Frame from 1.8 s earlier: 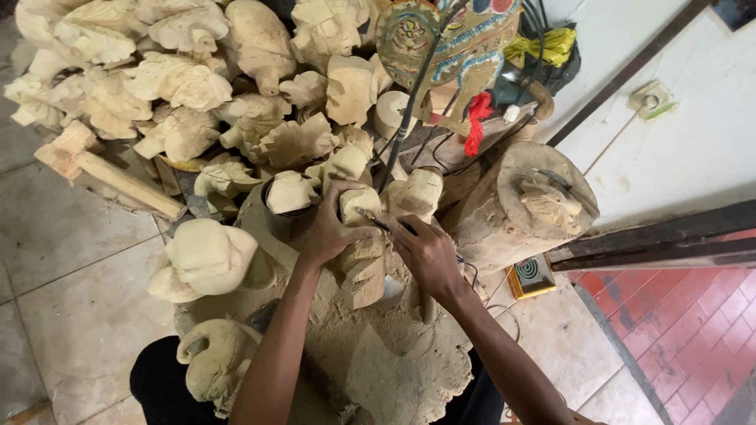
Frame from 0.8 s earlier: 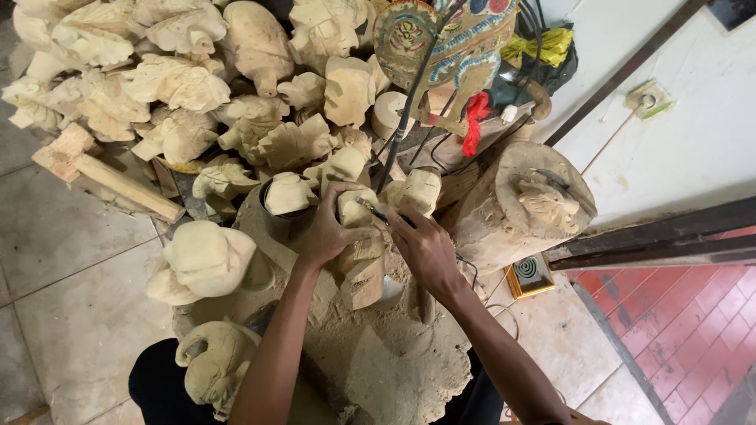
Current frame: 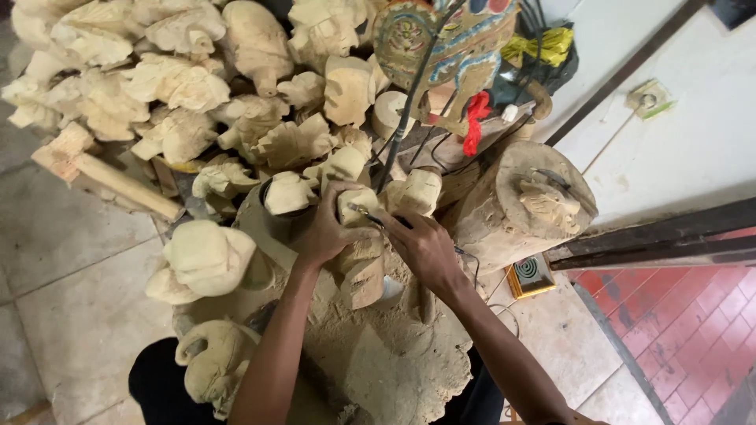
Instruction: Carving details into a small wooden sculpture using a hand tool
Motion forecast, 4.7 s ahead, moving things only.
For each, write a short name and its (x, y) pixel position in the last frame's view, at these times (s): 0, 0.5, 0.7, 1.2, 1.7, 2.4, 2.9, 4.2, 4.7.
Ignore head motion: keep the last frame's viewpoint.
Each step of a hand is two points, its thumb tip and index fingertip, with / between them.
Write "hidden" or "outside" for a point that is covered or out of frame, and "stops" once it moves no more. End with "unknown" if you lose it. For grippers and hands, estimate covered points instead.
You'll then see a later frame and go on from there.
black corded rotary carving tool: (396, 228) (404, 228) (404, 229) (403, 226) (405, 233) (405, 232) (405, 233) (400, 246) (398, 244)
left hand: (380, 232)/(357, 185) (380, 232)/(358, 185) (380, 232)/(358, 186) (361, 222)/(351, 186) (368, 223)/(372, 188) (360, 234)/(368, 193) (362, 229)/(370, 190) (361, 228)/(365, 189) (355, 234)/(358, 194)
right hand: (386, 232)/(376, 220) (389, 235)/(383, 229) (388, 232)/(381, 226) (394, 228)/(388, 211) (392, 235)/(387, 218) (397, 234)/(388, 228) (396, 236)/(387, 230) (389, 247)/(385, 240) (385, 245)/(385, 238)

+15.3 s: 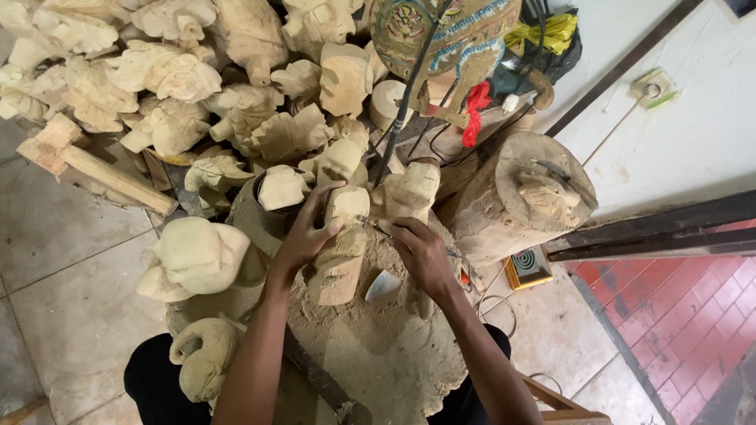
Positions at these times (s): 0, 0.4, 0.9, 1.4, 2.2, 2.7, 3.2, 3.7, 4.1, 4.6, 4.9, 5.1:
left hand: (344, 223)/(344, 183) (343, 221)/(342, 182) (344, 222)/(344, 182) (347, 225)/(348, 184) (351, 227)/(350, 185) (316, 205)/(352, 185) (332, 202)/(351, 179) stops
right hand: (392, 239)/(388, 234) (387, 242)/(385, 235) (389, 241)/(384, 235) (392, 237)/(389, 231) (382, 238)/(381, 229) (383, 237)/(377, 229) (374, 235)/(369, 228) (377, 236)/(371, 229) (377, 234)/(371, 227) (376, 233)/(373, 223) (375, 235)/(370, 229) (377, 238)/(373, 232)

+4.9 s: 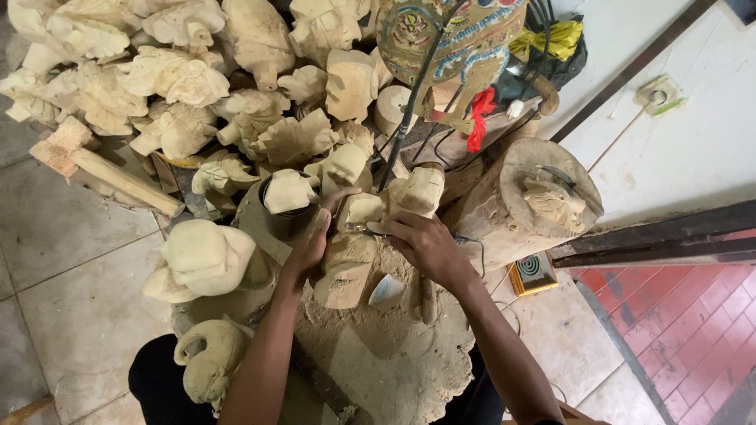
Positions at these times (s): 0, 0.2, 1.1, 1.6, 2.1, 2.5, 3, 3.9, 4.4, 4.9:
black corded rotary carving tool: (405, 234) (404, 235) (421, 232) (412, 233) (409, 226) stops
left hand: (338, 206)/(358, 181) (338, 207)/(359, 182) (338, 212)/(359, 184) (339, 214)/(361, 186) (337, 215)/(360, 185) (337, 218)/(360, 187) (334, 220)/(358, 188) (332, 224)/(358, 191) (331, 221)/(356, 186) (340, 212)/(362, 186)
right hand: (379, 237)/(374, 231) (381, 241)/(377, 234) (399, 237)/(393, 235) (389, 238)/(379, 233) (388, 229)/(381, 229) (388, 229)/(381, 227) (389, 233)/(383, 232) stops

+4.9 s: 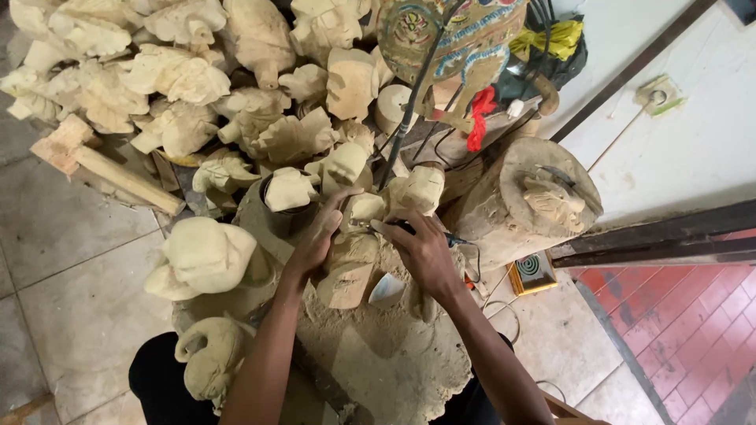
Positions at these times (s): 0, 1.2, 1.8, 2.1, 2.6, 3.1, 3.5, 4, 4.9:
black corded rotary carving tool: (404, 228) (400, 215) (400, 212) (401, 220) (406, 236) stops
left hand: (339, 211)/(362, 186) (362, 219)/(370, 188) (367, 222)/(371, 191) (355, 217)/(367, 189) stops
right hand: (384, 234)/(380, 231) (367, 230)/(388, 205) (368, 226)/(387, 203) (386, 223)/(395, 206) (397, 237)/(393, 226) (396, 243)/(394, 238) (394, 244)/(390, 241) (394, 241)/(389, 238) (396, 240)/(393, 234)

